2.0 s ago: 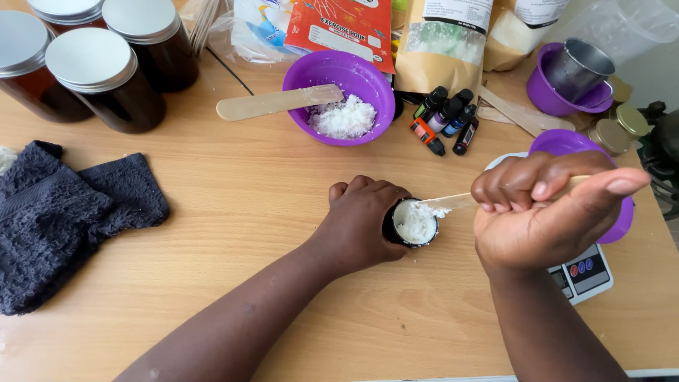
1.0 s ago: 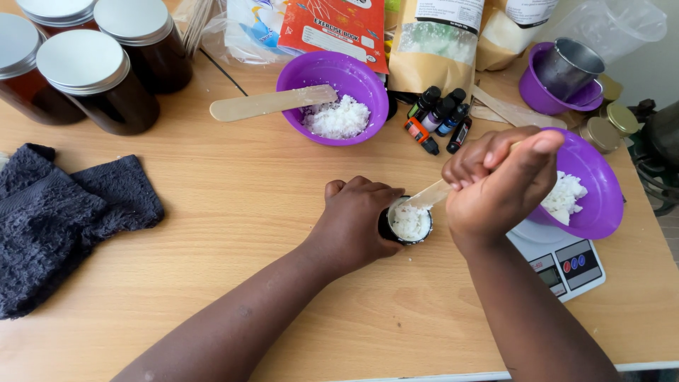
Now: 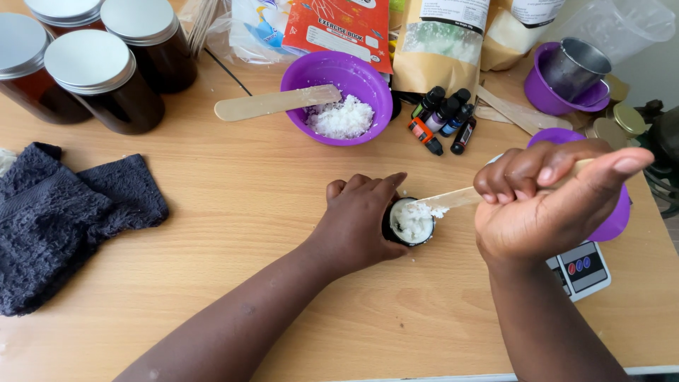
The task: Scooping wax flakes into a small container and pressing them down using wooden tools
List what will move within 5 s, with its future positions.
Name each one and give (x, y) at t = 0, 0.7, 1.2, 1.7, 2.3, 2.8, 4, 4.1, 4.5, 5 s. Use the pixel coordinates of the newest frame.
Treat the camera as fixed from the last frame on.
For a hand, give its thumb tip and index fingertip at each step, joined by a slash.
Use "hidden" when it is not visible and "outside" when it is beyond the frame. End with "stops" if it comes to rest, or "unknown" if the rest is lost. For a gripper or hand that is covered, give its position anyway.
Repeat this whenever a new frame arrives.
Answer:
small black candle jar: (410, 223) (409, 221) (408, 221) (408, 221) (409, 222) (410, 221) (409, 220) (409, 219) (366, 105) (361, 50)
wooden spatula stick: (496, 190) (456, 207) (447, 191) (456, 173) (487, 193) (445, 207) (469, 171) (479, 167) (497, 112) (466, 80)
left hand: (407, 256)/(402, 175) (408, 251)/(412, 186) (402, 249)/(411, 190) (401, 247)/(410, 189) (405, 254)/(407, 177) (404, 249)/(412, 186) (401, 249)/(406, 197) (401, 240)/(411, 204) (351, 130)/(373, 69) (340, 53)/(383, 19)
right hand: (643, 172)/(551, 179) (546, 225)/(486, 220) (549, 162)/(487, 176) (557, 106)/(500, 136) (615, 182)/(535, 192) (531, 228)/(475, 218) (561, 110)/(508, 140) (554, 110)/(517, 142) (550, 101)/(512, 105) (490, 75)/(470, 76)

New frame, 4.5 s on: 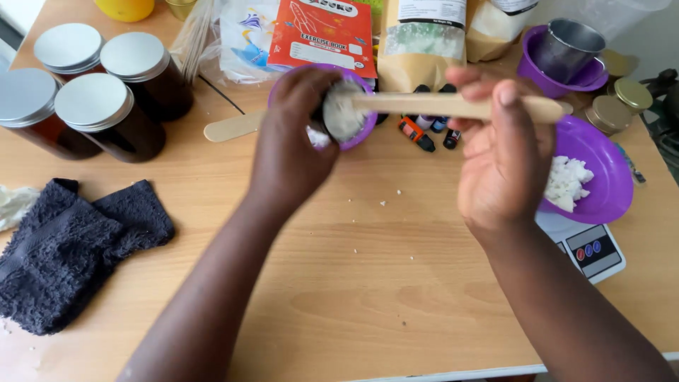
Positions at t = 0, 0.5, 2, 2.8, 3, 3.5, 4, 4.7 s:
small black candle jar: (339, 110) (331, 58) (350, 46) (332, 52) (380, 183) (392, 224) stops
wooden spatula stick: (456, 106) (429, 77) (412, 101) (455, 77) (447, 103) (433, 126) (420, 126) (420, 125)
wooden spatula stick: (253, 123) (253, 123) (253, 123) (253, 123) (253, 123) (253, 123) (276, 94) (284, 85)
left hand: (329, 135)/(341, 75) (312, 63)/(347, 26) (326, 63)/(356, 26) (328, 88)/(326, 22) (384, 210)/(383, 170) (346, 158)/(339, 158) (241, 90)/(233, 104) (247, 103)/(248, 102)
right hand: (503, 91)/(472, 98) (451, 70)/(434, 73) (406, 111)/(404, 109) (474, 58)/(455, 67) (467, 92)/(463, 95) (463, 132)/(447, 130) (446, 131)/(436, 129) (446, 129)/(435, 131)

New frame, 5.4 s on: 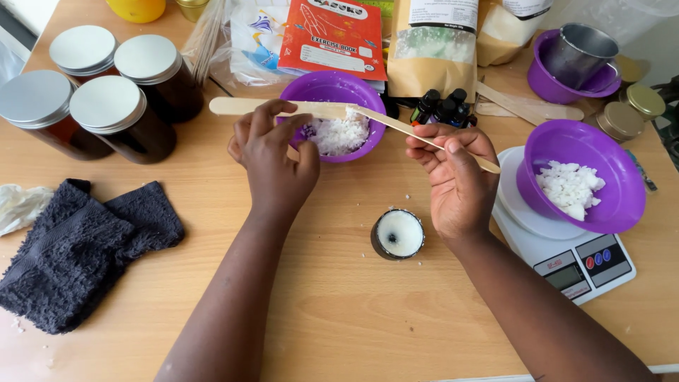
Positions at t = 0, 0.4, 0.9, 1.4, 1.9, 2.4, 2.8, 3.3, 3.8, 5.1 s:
wooden spatula stick: (423, 138) (423, 138) (423, 140) (404, 134) (408, 136) (419, 134) (400, 136) (422, 136) (377, 138) (407, 147)
wooden spatula stick: (282, 108) (281, 110) (281, 111) (290, 116) (280, 118) (282, 118) (285, 121) (271, 116) (289, 122) (335, 143)
left hand: (302, 139)/(309, 125) (313, 137)/(309, 136) (256, 102)/(242, 111) (251, 110)/(255, 107) (241, 113)/(245, 107) (240, 116)/(246, 113) (246, 116)/(250, 111) (231, 116)/(236, 111) (251, 116)/(257, 114) (333, 166)/(354, 165)
right hand: (450, 143)/(439, 144) (451, 143)/(438, 145) (451, 144)/(438, 146) (424, 142)/(417, 141) (433, 141)/(421, 145) (445, 138)/(434, 138) (421, 143)/(410, 146) (440, 153)/(448, 135) (382, 163)/(363, 150) (414, 155)/(414, 152)

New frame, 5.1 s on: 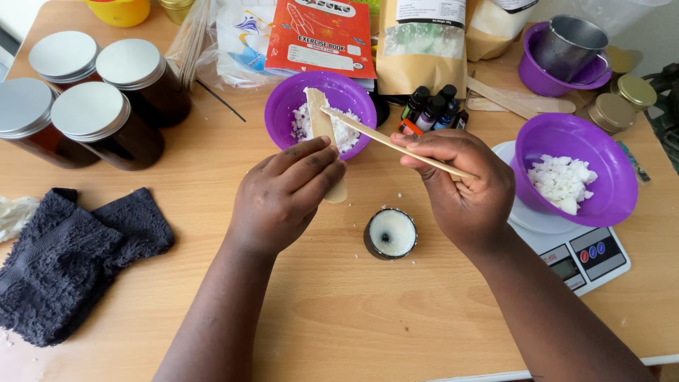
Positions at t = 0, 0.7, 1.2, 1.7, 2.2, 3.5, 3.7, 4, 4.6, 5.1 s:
wooden spatula stick: (398, 145) (400, 130) (406, 136) (423, 111) (434, 117) (378, 147) (384, 143) (408, 125) (421, 120) (430, 109)
wooden spatula stick: (325, 143) (337, 149) (330, 144) (345, 158) (357, 164) (260, 115) (258, 114) (252, 118) (297, 129) (272, 122)
left hand: (324, 166)/(345, 165) (345, 176)/(358, 173) (323, 171)/(352, 165) (333, 186)/(362, 182) (364, 194)/(372, 192) (222, 118)/(214, 113) (221, 117)/(212, 114) (215, 117)/(205, 112) (271, 124)/(273, 122) (253, 117)/(259, 125)
right hand: (405, 153)/(405, 150) (410, 139)/(411, 137) (417, 145)/(420, 141) (446, 120)/(450, 99) (472, 112)/(478, 101) (399, 161)/(387, 151) (399, 152)/(386, 141) (430, 127)/(425, 122) (473, 100)/(454, 120) (459, 113)/(459, 104)

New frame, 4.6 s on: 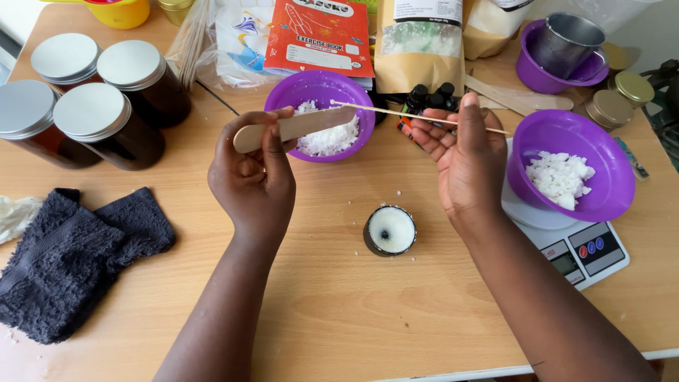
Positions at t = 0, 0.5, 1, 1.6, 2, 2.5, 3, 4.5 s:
wooden spatula stick: (420, 118) (429, 106) (392, 129) (423, 112) (438, 106) (434, 104) (411, 119) (455, 161)
wooden spatula stick: (296, 127) (272, 121) (318, 141) (265, 123) (262, 123) (259, 123) (260, 126) (252, 130)
left hand: (270, 123)/(272, 121) (252, 116)/(258, 124) (312, 160)/(339, 171) (245, 123)/(240, 115) (241, 121)/(236, 115) (235, 123)/(206, 110) (226, 121)/(188, 113) (386, 269)/(387, 210)
right hand: (471, 97)/(453, 117) (457, 110)/(458, 101) (397, 136)/(393, 129) (456, 103)/(451, 101) (472, 97)/(469, 94) (462, 102)/(460, 97) (428, 118)/(424, 115) (503, 115)/(485, 119)

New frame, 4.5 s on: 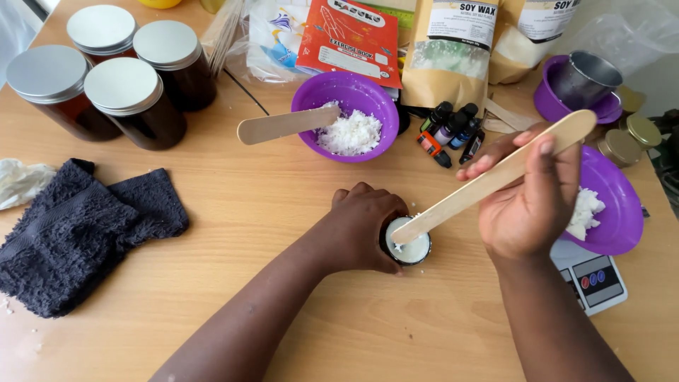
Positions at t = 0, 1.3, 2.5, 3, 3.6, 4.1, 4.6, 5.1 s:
wooden spatula stick: (490, 180) (479, 233) (463, 209) (465, 204) (465, 196) (448, 193) (449, 184) (443, 187)
right hand: (546, 142)/(525, 143) (543, 238)/(484, 236) (538, 187)/(482, 198) (532, 175)/(479, 191) (525, 162)/(478, 182) (519, 147)/(470, 172) (504, 127)/(460, 157) (496, 112)/(462, 145)

